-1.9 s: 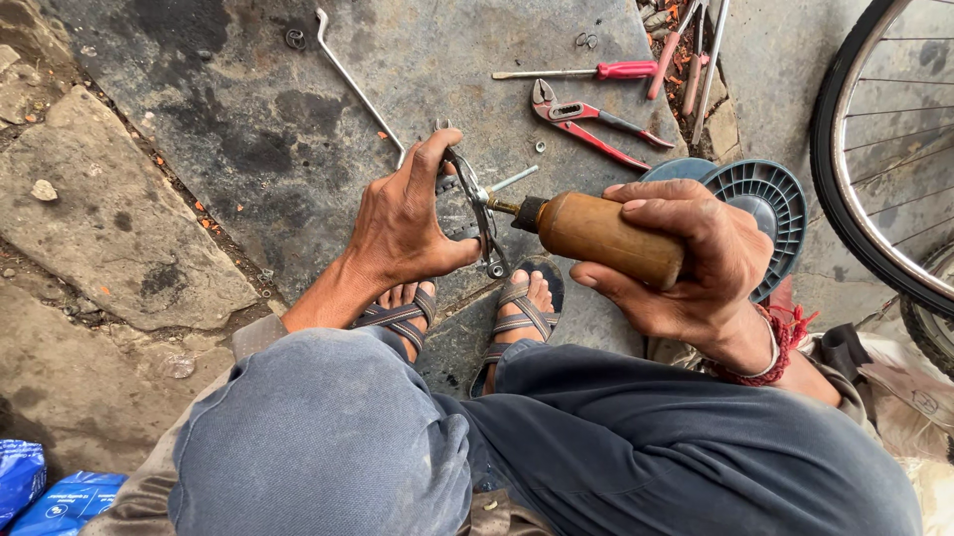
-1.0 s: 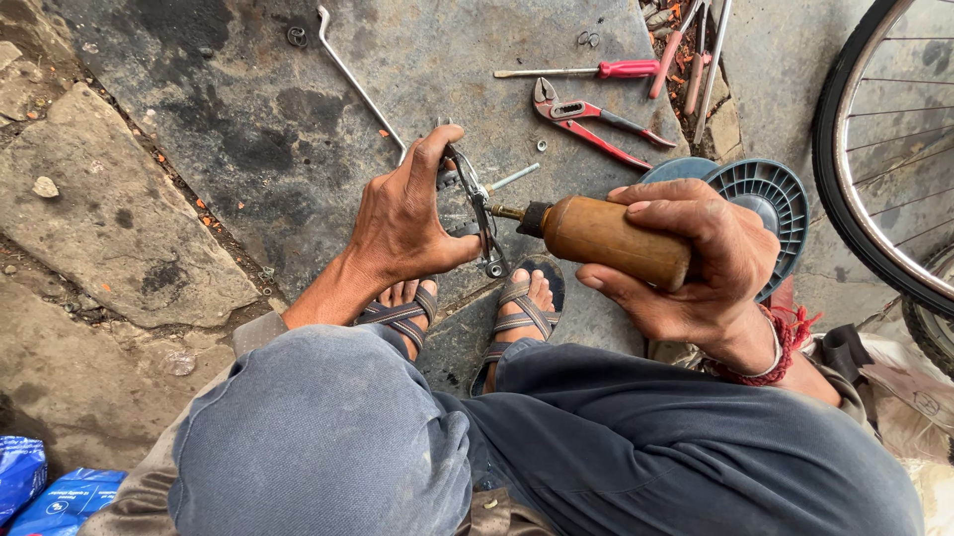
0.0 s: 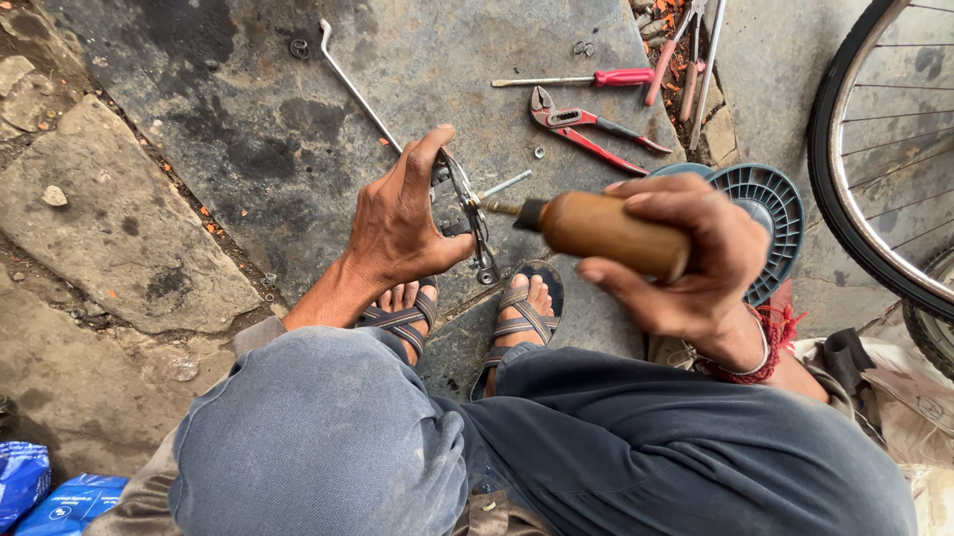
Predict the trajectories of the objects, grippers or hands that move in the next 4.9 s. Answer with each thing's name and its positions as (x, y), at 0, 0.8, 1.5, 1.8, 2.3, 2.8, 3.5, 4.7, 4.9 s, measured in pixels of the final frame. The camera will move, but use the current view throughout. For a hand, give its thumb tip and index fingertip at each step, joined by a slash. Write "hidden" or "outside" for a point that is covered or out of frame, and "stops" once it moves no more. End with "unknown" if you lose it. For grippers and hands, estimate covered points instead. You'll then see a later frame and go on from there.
brown oil bottle with nozzle: (604, 234) (624, 188) (608, 194) (608, 198) (601, 201) (606, 198) (607, 200) (600, 199) (600, 197)
black and silver bicycle brake caliper: (470, 208) (435, 185) (429, 199) (423, 197) (418, 215) (428, 214) (449, 190) (407, 149) (403, 146)
left hand: (467, 230)/(442, 128) (474, 220)/(427, 118) (472, 246)/(430, 128) (474, 224)/(428, 134) (460, 213)/(427, 146) (469, 238)/(434, 135) (451, 186)/(427, 110) (365, 186)/(357, 100) (373, 190)/(358, 91)
right hand: (590, 258)/(642, 192) (663, 210)/(644, 182) (647, 211)/(632, 188) (646, 216)/(630, 191) (638, 217)/(623, 193) (641, 218)/(625, 192) (642, 216)/(624, 192) stops

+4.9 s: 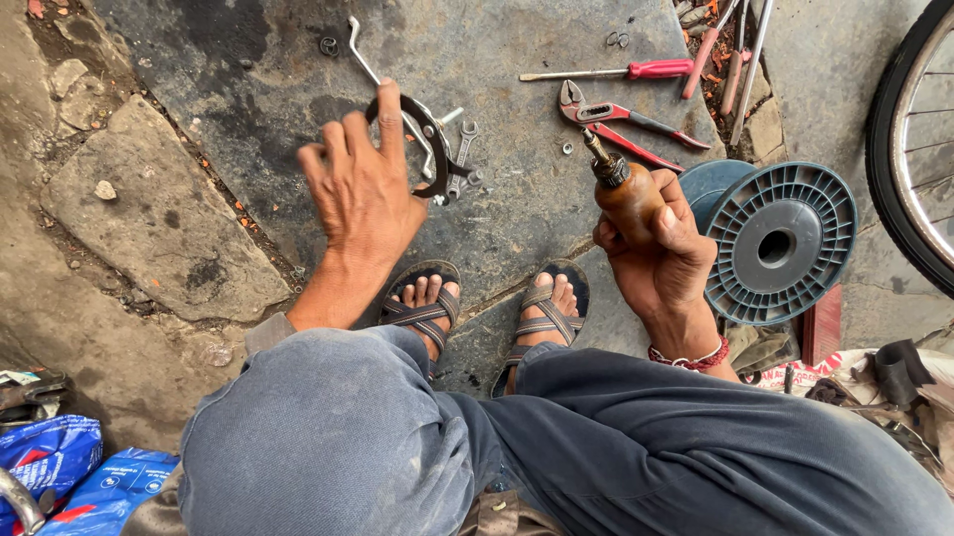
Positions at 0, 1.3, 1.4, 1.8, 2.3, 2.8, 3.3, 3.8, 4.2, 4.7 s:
brown oil bottle with nozzle: (628, 198) (567, 217) (537, 224) (475, 230) (398, 239) stops
black and silver bicycle brake caliper: (428, 143) (424, 158) (415, 154) (365, 171) (350, 166) (363, 154) (366, 141) (382, 149) (377, 165) (286, 101)
left hand: (398, 187)/(383, 89) (438, 161)/(384, 92) (435, 166)/(375, 89) (437, 200)/(332, 85) (433, 197)/(310, 84) (410, 171)/(313, 85) (413, 163)/(313, 73) (417, 178)/(347, 85) (431, 213)/(353, 93) (401, 220)/(333, 20)
right hand: (668, 216)/(647, 191) (567, 237)/(590, 207) (526, 247)/(555, 189) (397, 242)/(387, 225) (388, 241)/(385, 219) (433, 221)/(427, 163) (451, 219)/(449, 172) (459, 223)/(459, 185) (463, 233)/(463, 196) (484, 206)/(487, 167)

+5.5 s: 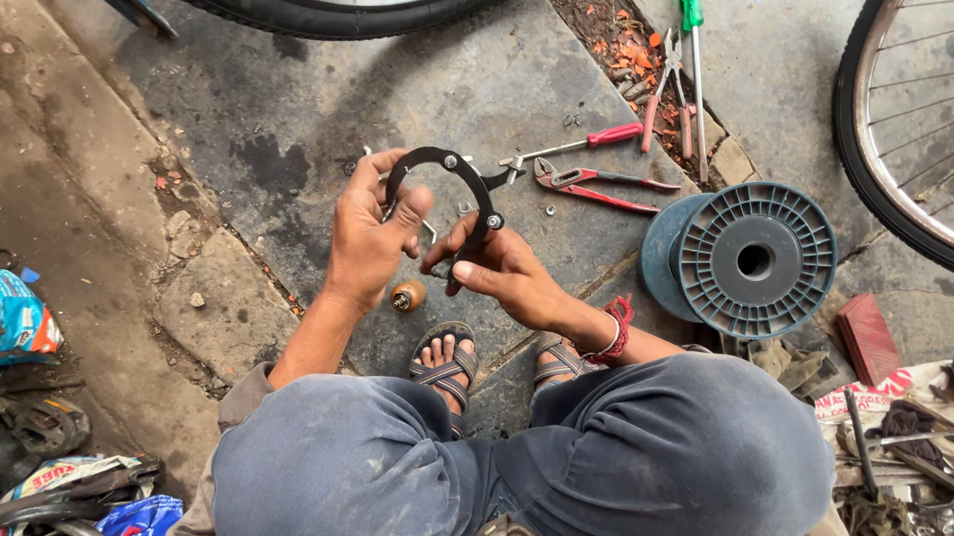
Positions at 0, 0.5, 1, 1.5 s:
black and silver bicycle brake caliper: (455, 179) (452, 182) (448, 165) (444, 198)
left hand: (428, 193)/(414, 158) (406, 184)/(425, 175) (405, 180)/(414, 152) (484, 271)/(435, 144)
right hand: (460, 266)/(453, 248) (471, 241)/(463, 241) (477, 223)/(463, 219) (463, 261)/(460, 245)

